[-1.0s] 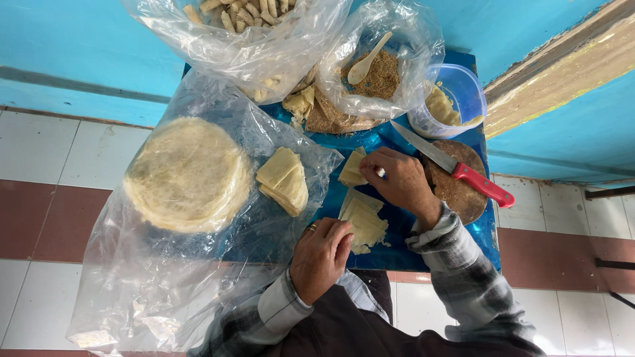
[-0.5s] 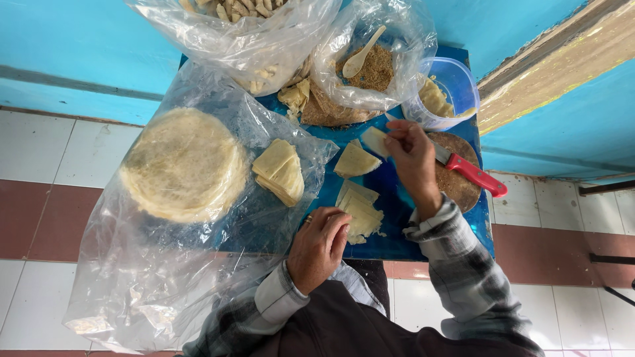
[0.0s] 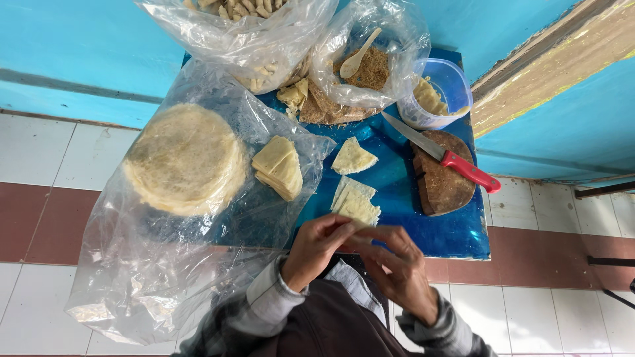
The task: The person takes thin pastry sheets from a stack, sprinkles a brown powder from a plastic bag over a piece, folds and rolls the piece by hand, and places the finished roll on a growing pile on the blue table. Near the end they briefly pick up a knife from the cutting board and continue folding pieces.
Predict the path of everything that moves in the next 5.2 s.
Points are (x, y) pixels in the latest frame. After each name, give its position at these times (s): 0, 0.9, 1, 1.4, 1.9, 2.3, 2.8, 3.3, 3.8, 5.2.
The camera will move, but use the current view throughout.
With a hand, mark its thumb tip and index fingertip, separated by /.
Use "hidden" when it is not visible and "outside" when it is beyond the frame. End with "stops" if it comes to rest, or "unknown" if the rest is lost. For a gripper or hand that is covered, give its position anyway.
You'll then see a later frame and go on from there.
thin pale pastry wedge: (359, 232) (357, 220) (357, 220) (354, 216) (360, 221) stops
thin pale pastry wedge: (352, 157) (352, 157) (352, 157) (352, 157) (352, 157) (352, 157) (348, 157) (346, 156) (347, 155) (370, 197)
left hand: (350, 225)/(358, 222) (347, 231)/(344, 215) (346, 230)/(343, 217) (344, 233)/(341, 223) (344, 238)/(346, 225) (347, 234)/(348, 217) (348, 215)/(347, 188) (340, 190)/(330, 163) (340, 181)/(325, 156) (369, 209)/(360, 188)
right hand: (369, 256)/(362, 244) (366, 232)/(369, 225) (365, 230)/(368, 223) (364, 220)/(369, 208) (371, 206)/(376, 198) (358, 168)/(357, 162) (356, 163)/(357, 159) (351, 165)/(352, 161) (346, 172)/(349, 158) (386, 201)/(379, 197)

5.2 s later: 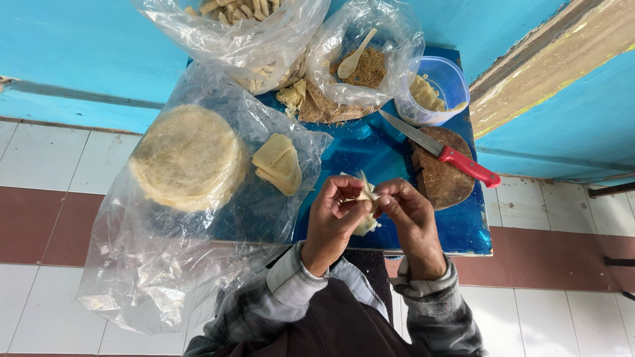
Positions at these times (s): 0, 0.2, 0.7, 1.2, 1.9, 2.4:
thin pale pastry wedge: (369, 193) (377, 198) (400, 216) (356, 208) (356, 213) (355, 207)
thin pale pastry wedge: (364, 195) (363, 211) (326, 223) (303, 223) (311, 223) (348, 241)
left hand: (368, 205)/(359, 184) (364, 212)/(358, 190) (318, 229)/(313, 209) (295, 227)/(291, 207) (304, 230)/(299, 210) (329, 251)/(333, 232)
right hand: (386, 197)/(379, 194) (394, 204)/(378, 194) (414, 212)/(411, 207) (367, 210)/(373, 205) (338, 234)/(353, 222) (368, 237)/(366, 228)

